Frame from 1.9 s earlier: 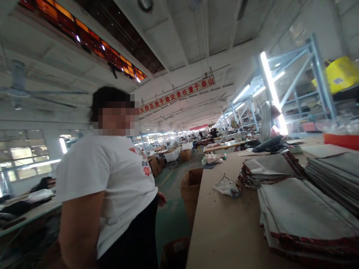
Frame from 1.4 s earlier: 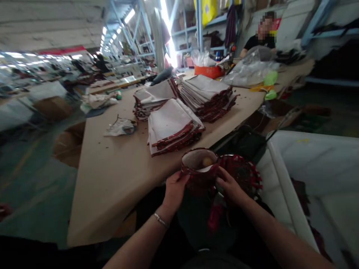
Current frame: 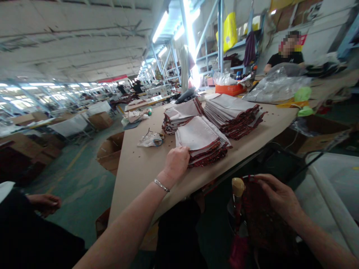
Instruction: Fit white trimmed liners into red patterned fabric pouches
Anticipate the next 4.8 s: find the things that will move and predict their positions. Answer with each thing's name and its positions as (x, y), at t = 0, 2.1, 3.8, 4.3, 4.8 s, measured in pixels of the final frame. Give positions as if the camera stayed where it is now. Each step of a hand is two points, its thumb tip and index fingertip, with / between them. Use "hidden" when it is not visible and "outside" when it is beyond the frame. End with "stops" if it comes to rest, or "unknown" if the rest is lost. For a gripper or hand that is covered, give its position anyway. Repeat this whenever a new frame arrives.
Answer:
red patterned pouch with white lining: (264, 213) (263, 194) (263, 194) (263, 194) hidden
red patterned pouch with white lining: (196, 136) (253, 240) hidden (233, 166) (281, 202)
left hand: (186, 153)/(189, 153) (241, 228)/(238, 239) unknown
right hand: (259, 182)/(254, 179) (268, 213)/(249, 230) unknown

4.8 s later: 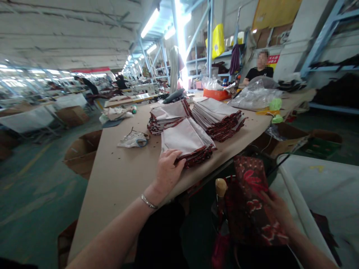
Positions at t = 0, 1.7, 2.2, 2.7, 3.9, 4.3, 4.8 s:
red patterned pouch with white lining: (258, 200) hidden hidden (250, 200) (250, 200) (250, 200) hidden
red patterned pouch with white lining: (182, 139) (180, 134) (190, 182) (222, 219) (210, 188) (208, 194) (235, 154)
left hand: (183, 159)/(183, 154) (168, 137)/(163, 136) (177, 167)/(175, 172) (219, 209)/(217, 207) unknown
right hand: (258, 198)/(259, 200) (195, 132)/(192, 124) unknown

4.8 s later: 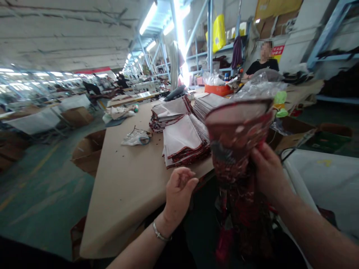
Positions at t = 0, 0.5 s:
red patterned pouch with white lining: (238, 149) (252, 210)
left hand: (196, 179)/(192, 176) (179, 154)/(182, 149)
right hand: (249, 151)/(245, 147) (258, 194)/(260, 194)

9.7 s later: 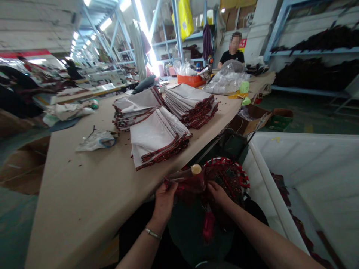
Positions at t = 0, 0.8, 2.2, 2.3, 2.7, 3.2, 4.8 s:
red patterned pouch with white lining: (188, 185) hidden (207, 211) stops
red patterned pouch with white lining: (154, 135) (154, 135) (151, 129) (150, 128) (141, 120) (146, 132) (145, 141)
left hand: (181, 184)/(181, 180) (143, 154)/(145, 153) (149, 143)/(154, 147) (145, 141)/(151, 145) (117, 130)/(125, 127) (143, 162)/(136, 148) (125, 163)/(131, 159)

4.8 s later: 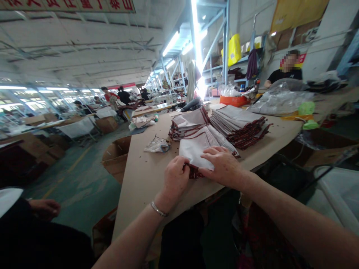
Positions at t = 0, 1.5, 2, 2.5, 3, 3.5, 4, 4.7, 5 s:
red patterned pouch with white lining: (197, 151) (281, 267) (244, 214) (240, 204) (229, 212) (263, 161) (266, 188) (271, 227) (271, 227)
left hand: (183, 166)/(188, 164) (259, 241)/(253, 245) (238, 209)/(241, 212) unknown

